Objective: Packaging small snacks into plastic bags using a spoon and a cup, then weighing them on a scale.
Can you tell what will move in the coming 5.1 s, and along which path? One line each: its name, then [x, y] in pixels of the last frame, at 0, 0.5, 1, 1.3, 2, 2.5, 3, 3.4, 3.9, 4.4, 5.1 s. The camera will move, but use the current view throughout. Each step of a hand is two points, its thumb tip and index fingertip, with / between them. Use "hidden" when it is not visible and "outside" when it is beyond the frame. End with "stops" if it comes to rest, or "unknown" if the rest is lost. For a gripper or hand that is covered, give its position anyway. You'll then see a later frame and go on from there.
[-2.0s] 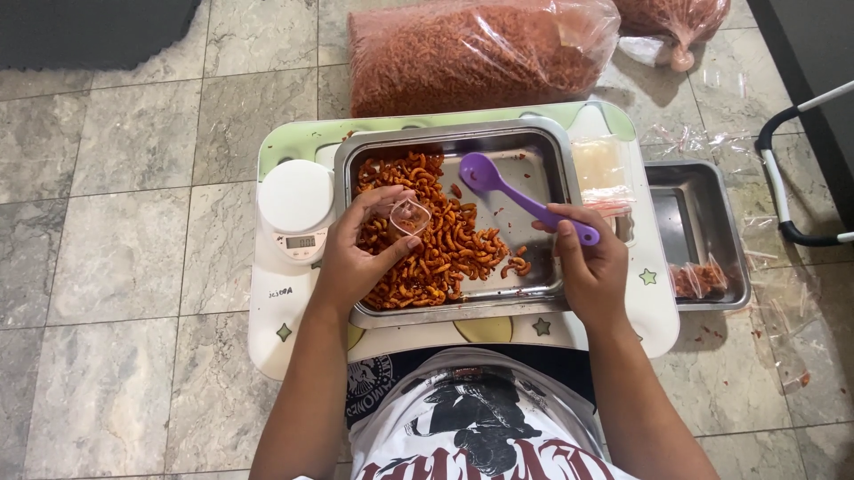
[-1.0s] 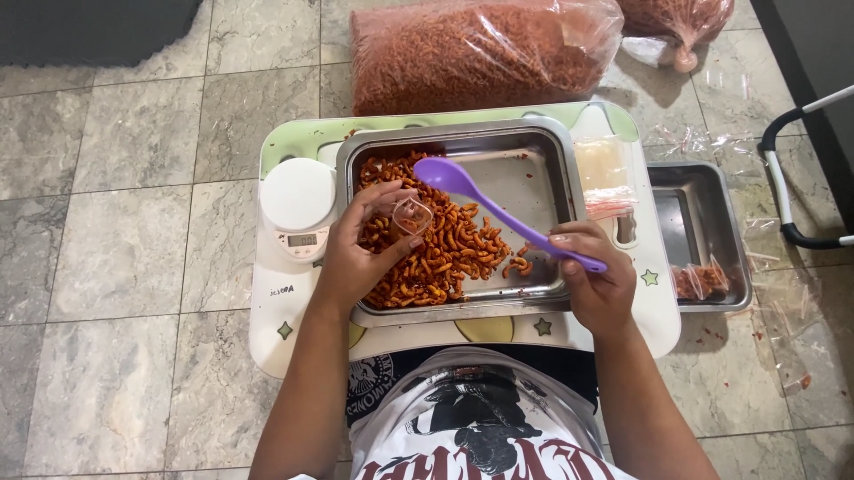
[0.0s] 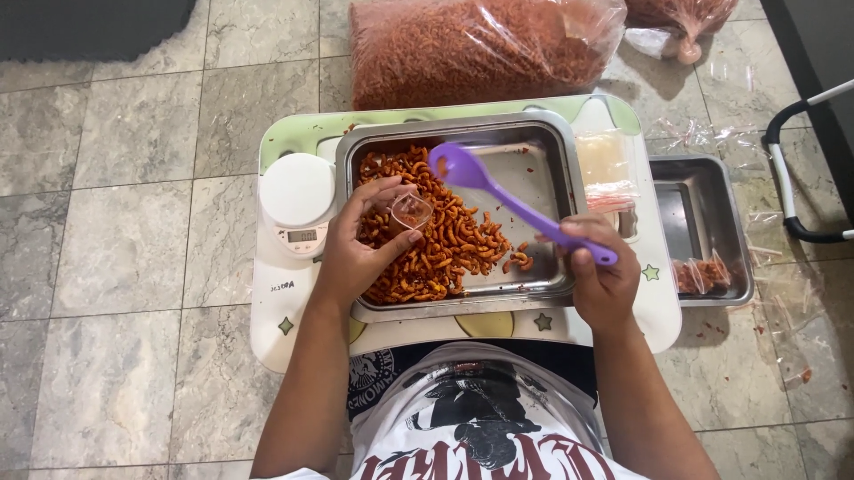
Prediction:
purple plastic spoon: [512, 203] [511, 212] [528, 200] [520, 209] [520, 206] [510, 214] [520, 203] [505, 211] [524, 211] [532, 201] [517, 184]
right hand: [576, 246]/[558, 226] [550, 228]/[537, 222] [571, 216]/[556, 209] [564, 220]/[550, 217] [570, 220]/[553, 212] [552, 227]/[535, 222] [567, 221]/[549, 211] [567, 260]/[552, 241] [566, 228]/[552, 224] [577, 219]/[560, 210] [581, 224]/[563, 206]

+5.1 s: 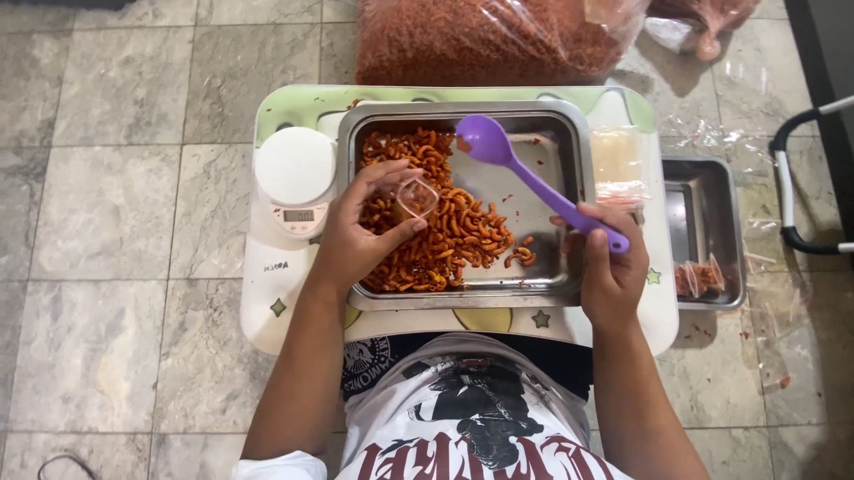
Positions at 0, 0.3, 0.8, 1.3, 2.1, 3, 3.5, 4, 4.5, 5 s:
purple plastic spoon: [534, 181] [517, 194] [500, 201] [493, 208] [516, 206] [548, 203] [548, 191] [505, 202] [535, 197] [544, 189]
right hand: [598, 229]/[579, 208] [580, 240]/[558, 217] [523, 247]/[517, 232] [521, 250]/[514, 239] [550, 228]/[552, 232] [600, 211]/[577, 207] [618, 218]/[593, 200] [557, 248]/[545, 222] [581, 214]/[560, 204] [589, 208]/[570, 195]

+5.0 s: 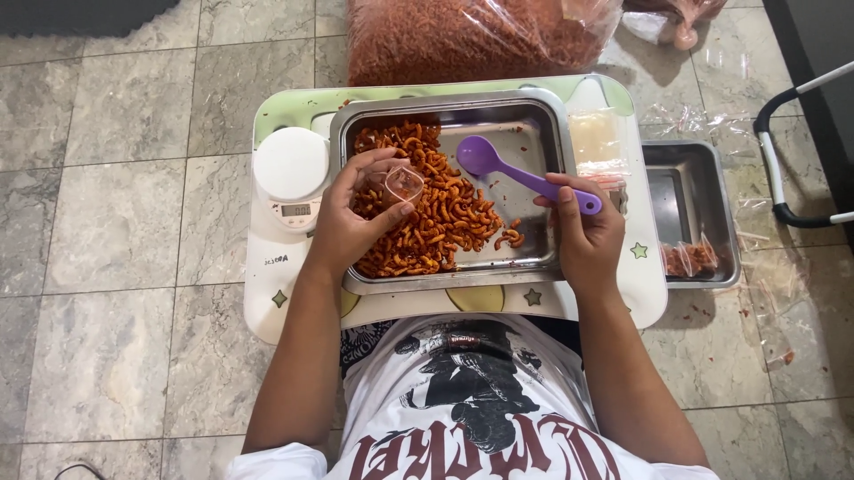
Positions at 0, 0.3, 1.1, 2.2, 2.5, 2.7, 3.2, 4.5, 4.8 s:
purple plastic spoon: [522, 175] [516, 181] [534, 183] [510, 171] [493, 180] [503, 172] [495, 173] [488, 175] [499, 174]
left hand: [414, 208]/[394, 153] [414, 208]/[395, 153] [411, 205]/[394, 155] [412, 213]/[390, 155] [414, 214]/[391, 152] [413, 213]/[390, 154] [401, 195]/[393, 167] stops
right hand: [565, 189]/[547, 179] [563, 192]/[543, 184] [575, 197]/[552, 193] [557, 219]/[548, 193] [547, 226]/[532, 204] [551, 210]/[535, 187] [525, 207]/[512, 189] [521, 209]/[506, 188] [542, 199]/[525, 178]

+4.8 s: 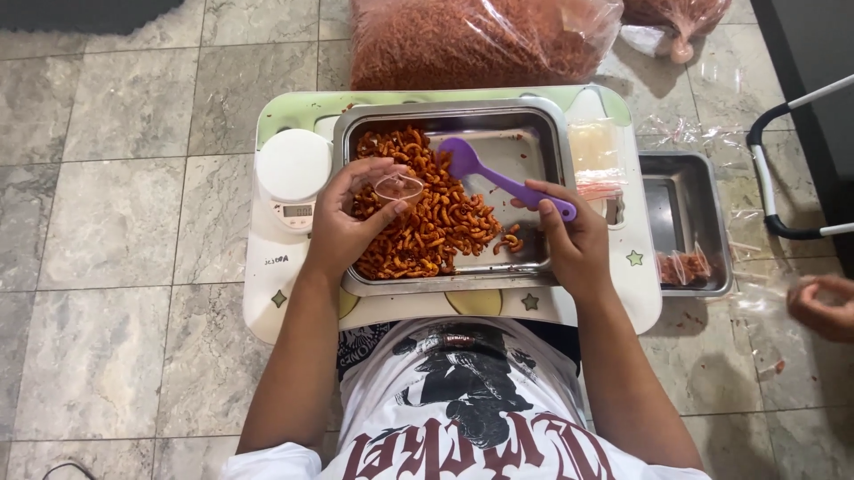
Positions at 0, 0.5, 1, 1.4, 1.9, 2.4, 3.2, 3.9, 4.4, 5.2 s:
purple plastic spoon: [500, 180] [501, 176] [481, 190] [510, 175] [497, 183] [506, 176] [500, 184] [505, 185] [502, 187] [504, 176]
right hand: [542, 206]/[525, 185] [562, 217]/[541, 196] [544, 233]/[525, 211] [543, 204]/[530, 184] [538, 209]/[523, 191] [552, 205]/[536, 186] [541, 211]/[524, 196] [545, 208]/[529, 196] [542, 210]/[526, 194] [551, 212]/[536, 189]

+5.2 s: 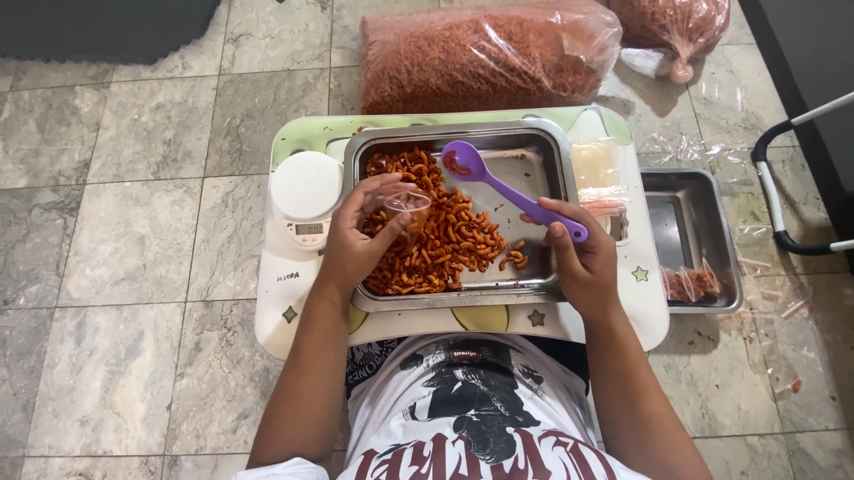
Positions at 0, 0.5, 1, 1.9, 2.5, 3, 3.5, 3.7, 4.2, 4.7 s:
purple plastic spoon: [507, 192] [487, 210] [516, 194] [511, 197] [510, 193] [493, 206] [495, 199] [483, 201] [485, 205] [498, 201]
right hand: [555, 226]/[539, 204] [549, 252]/[530, 228] [565, 223]/[547, 203] [568, 219]/[547, 204] [557, 223]/[541, 204] [534, 223]/[516, 208] [558, 236]/[538, 212] [543, 240]/[525, 218] [525, 224]/[511, 210] [549, 216]/[529, 204]

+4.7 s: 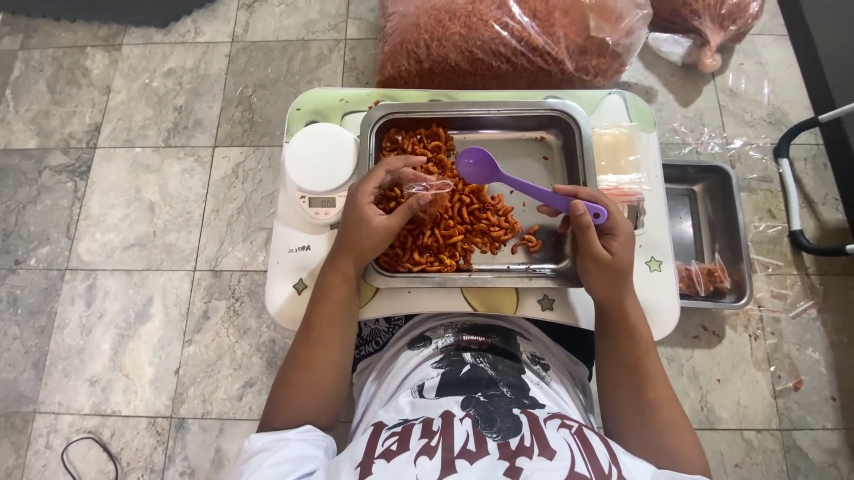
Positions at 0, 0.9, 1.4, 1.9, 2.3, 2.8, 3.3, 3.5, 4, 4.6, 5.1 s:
small clear zip bag: [427, 193] [428, 192] [428, 191] [426, 192] [357, 170] [316, 155] [330, 155] [330, 155] [330, 155] [330, 155] [322, 155]
left hand: [428, 196]/[423, 162] [429, 201]/[420, 159] [432, 204]/[417, 152] [428, 202]/[414, 153] [350, 161]/[334, 140] [326, 136]/[291, 107] [285, 134]/[279, 121] [287, 137]/[283, 127] [313, 143]/[299, 128] [319, 145]/[303, 121] [346, 155]/[327, 144]
right hand: [576, 203]/[555, 190] [583, 203]/[563, 187] [594, 217]/[573, 193] [585, 211]/[567, 187] [578, 202]/[564, 183] [574, 200]/[560, 182] [572, 201]/[565, 181] [571, 202]/[564, 183] [575, 204]/[567, 184] [580, 203]/[567, 184] [573, 204]/[564, 186]

